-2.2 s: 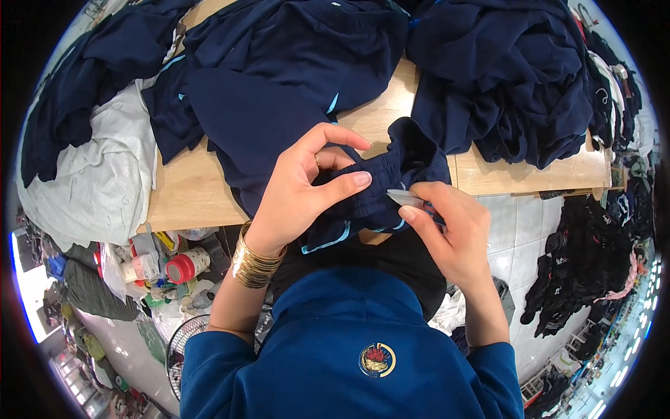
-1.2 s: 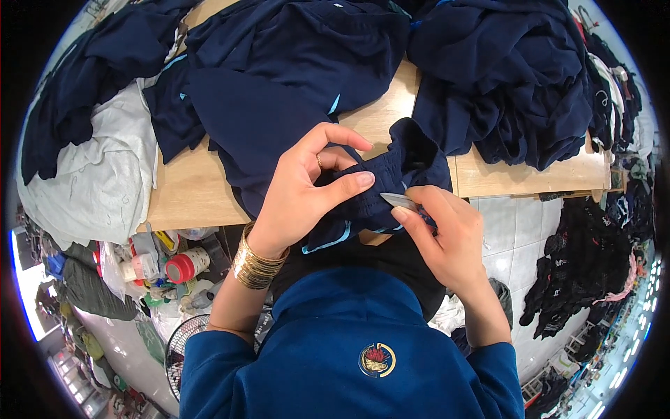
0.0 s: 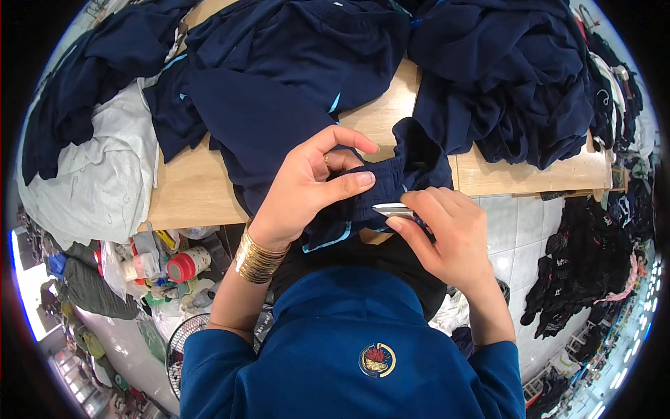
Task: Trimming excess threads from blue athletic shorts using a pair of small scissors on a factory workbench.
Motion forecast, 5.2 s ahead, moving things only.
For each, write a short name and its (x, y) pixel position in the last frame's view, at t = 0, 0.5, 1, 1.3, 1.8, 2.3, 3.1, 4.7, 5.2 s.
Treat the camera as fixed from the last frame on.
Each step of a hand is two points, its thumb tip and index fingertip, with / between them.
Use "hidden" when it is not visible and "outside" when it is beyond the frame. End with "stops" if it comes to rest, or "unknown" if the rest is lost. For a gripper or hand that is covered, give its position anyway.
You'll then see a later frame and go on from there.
small thread scissors with blue handle: (401, 211) (445, 191) (416, 189) (446, 184) (452, 186) (401, 232) (450, 123) hidden (386, 171)
navy athletic shorts with light blue stripes: (335, 178) (335, 178) (333, 182) (324, 186) (327, 197) (324, 174) (335, 148) (330, 162) (335, 177)
left hand: (371, 178)/(371, 148) (360, 176)/(364, 136) (358, 187)/(363, 140) (353, 186)/(351, 136) (350, 179)/(352, 136) (334, 170)/(321, 168) (233, 104)/(232, 96) (321, 118)/(327, 125) (353, 147)/(346, 157)
right hand: (392, 221)/(410, 208) (414, 206)/(422, 173) (393, 182)/(392, 172) (406, 195)/(409, 193) (412, 194)/(413, 192) (379, 215)/(389, 198) (445, 126)/(453, 104) (477, 173)/(502, 148) (374, 181)/(393, 163)

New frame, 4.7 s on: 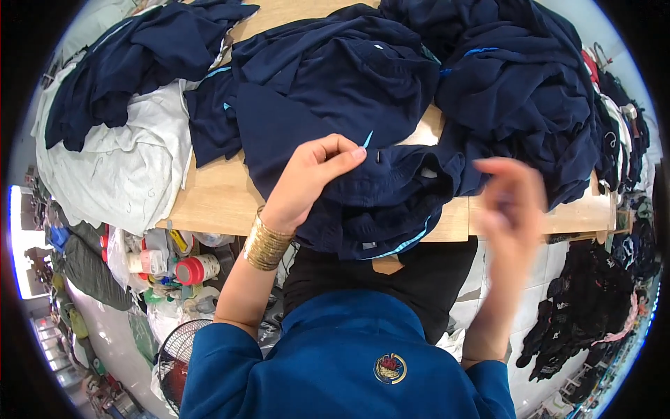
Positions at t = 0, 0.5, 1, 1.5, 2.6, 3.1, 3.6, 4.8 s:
small thread scissors with blue handle: hidden (413, 205) (412, 205) (505, 224) (454, 256) (460, 260) (459, 256) (462, 235)
navy athletic shorts with light blue stripes: (358, 192) (361, 206) (363, 206) (357, 181) (357, 181) (365, 168) (368, 171) (365, 180)
left hand: (363, 151)/(367, 158) (388, 181)/(381, 188) (389, 182)/(382, 188) (304, 157)/(303, 150) (391, 200)/(393, 195) (436, 171)/(438, 168) (442, 198)/(441, 188) (431, 221)/(425, 217)
right hand: (490, 211)/(513, 191) (402, 213)/(420, 198) (403, 211)/(420, 200) (494, 213)/(493, 213) (449, 239)/(442, 237) (453, 250)/(445, 247) (459, 253)/(452, 250) (452, 244)/(466, 223)

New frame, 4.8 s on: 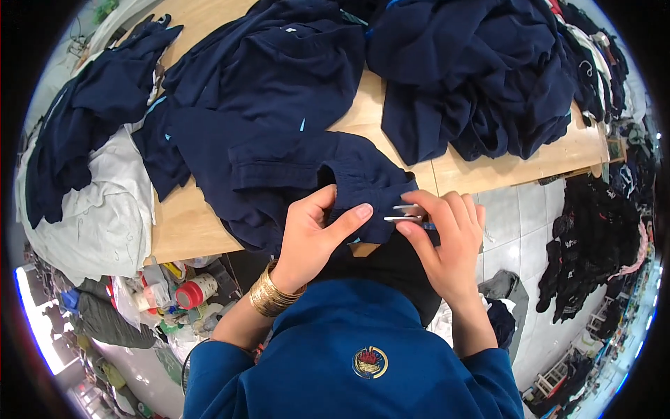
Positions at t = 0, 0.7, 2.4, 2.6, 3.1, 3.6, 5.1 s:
small thread scissors with blue handle: (409, 214) (409, 214) (421, 232) (417, 230) (411, 229) (416, 224) hidden
navy athletic shorts with light blue stripes: (301, 176) (303, 179) (303, 182) (303, 183) (303, 183) (303, 184) (294, 145)
left hand: (367, 208)/(364, 202) (371, 214)/(366, 210) (377, 218)/(377, 208) (378, 218)/(377, 206) (377, 219)/(379, 210) (373, 215)/(377, 208) (305, 201)/(309, 171)
right hand: (400, 226)/(412, 199) (397, 222)/(408, 198) (402, 246)/(419, 217) (402, 242)/(421, 222) (396, 241)/(417, 221) (398, 237)/(417, 217) (417, 80)/(418, 53)

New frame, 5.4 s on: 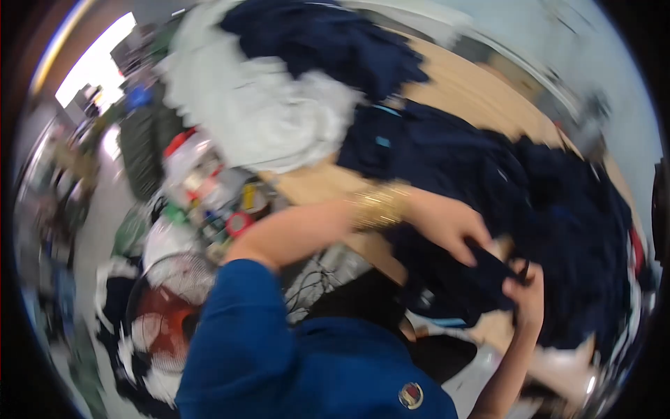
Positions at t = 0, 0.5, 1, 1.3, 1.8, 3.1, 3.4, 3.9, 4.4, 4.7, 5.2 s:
small thread scissors with blue handle: (522, 273) (561, 310) (567, 313) (573, 307) (569, 290) (649, 247) (509, 322) (477, 325) (506, 306) stops
navy athletic shorts with light blue stripes: (455, 267) (468, 279) (468, 280) (467, 277) (472, 276) (511, 204) (484, 218) (469, 237) (467, 229) stops
left hand: (461, 265)/(476, 258) (418, 199)/(399, 190) (426, 197)/(406, 188) (443, 205)/(422, 194) (442, 223)/(429, 208) (473, 49)/(480, 41) (385, 215)/(402, 216) (397, 241)/(413, 233) (413, 209)/(406, 218) stops
right hand: (503, 283)/(514, 268) (544, 305)/(546, 309) (551, 307)/(552, 312) (554, 298)/(555, 301) (547, 295)/(552, 286) (634, 230)/(638, 229) (516, 320)/(516, 306) (478, 319)/(490, 306) (497, 296)/(492, 302) stops

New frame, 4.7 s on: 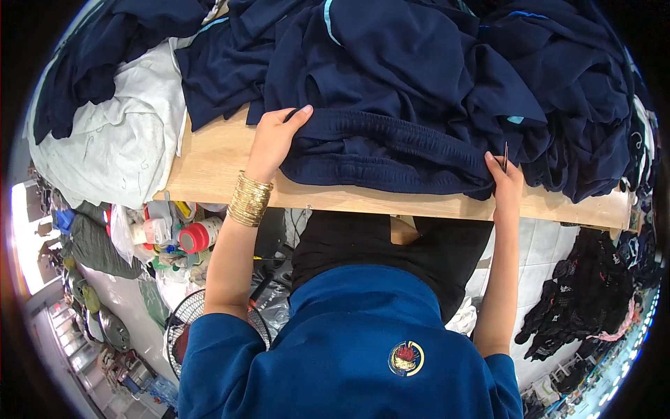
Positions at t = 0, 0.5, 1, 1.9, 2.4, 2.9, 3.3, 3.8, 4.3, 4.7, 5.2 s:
small thread scissors with blue handle: (505, 159) (502, 161) (501, 166) (432, 242) (500, 174) (478, 212) (421, 153) (477, 141) (490, 144) (469, 155) (504, 147)
navy athletic shorts with light blue stripes: (393, 92) (393, 90) (404, 98) (355, 104) (369, 97) (349, 118) (329, 121) (335, 139) (337, 138) (322, 139) (338, 143)
left hand: (308, 108)/(309, 122) (307, 108)/(310, 121) (414, 156)/(421, 125) (188, 92)/(191, 89) (340, 165)/(342, 158) (351, 177)/(357, 167) (250, 165)/(272, 165) (246, 154)/(265, 148) (274, 145)/(282, 141) (264, 228)/(264, 225) (296, 226)/(329, 211)
right hand: (488, 153)/(484, 162) (484, 153)/(480, 162) (482, 153)/(484, 164) (430, 231)/(441, 204) (487, 166)/(496, 161) (455, 200)/(461, 186) (395, 152)/(398, 128) (455, 137)/(448, 141) (463, 133)/(455, 135) (444, 142)/(436, 144) (484, 134)/(478, 133)

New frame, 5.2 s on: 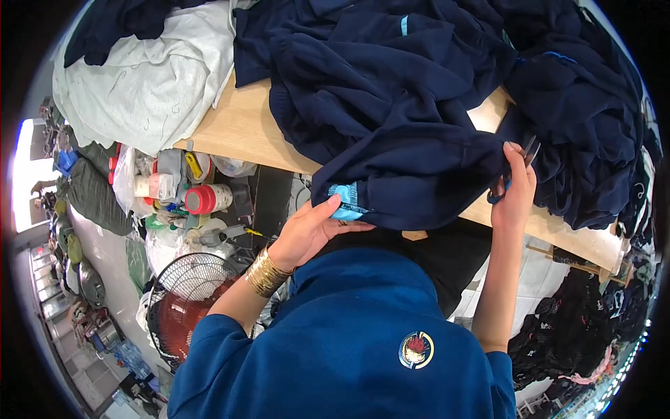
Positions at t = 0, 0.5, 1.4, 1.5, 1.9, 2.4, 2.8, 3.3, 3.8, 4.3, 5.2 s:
small thread scissors with blue handle: (523, 159) (559, 197) (534, 202) (551, 178) (446, 64) (451, 131) (447, 218) (487, 182) (482, 152) (540, 154) (504, 197)
navy athletic shorts with light blue stripes: (387, 124) (396, 126) (387, 121) (384, 114) (389, 106) (464, 75) (423, 127) (428, 129) (427, 128) (427, 140) (419, 140)
left hand: (330, 192)/(361, 186) (365, 201)/(393, 204) (355, 190)/(364, 200) (346, 179)/(348, 197) (434, 255)/(427, 243) (311, 70)/(331, 61) (309, 100)/(319, 88) (437, 172)/(441, 143) (397, 119)/(404, 121) (340, 115)/(348, 110) (330, 149)/(340, 140)
right hand: (508, 145)/(503, 143) (557, 174)/(550, 174) (526, 180)/(520, 184) (532, 163)/(527, 163) (432, 63)/(447, 55) outside (438, 194)/(427, 184) (467, 179)/(465, 162) (464, 148)/(472, 134) (514, 145)/(517, 143) (486, 189)/(489, 178)

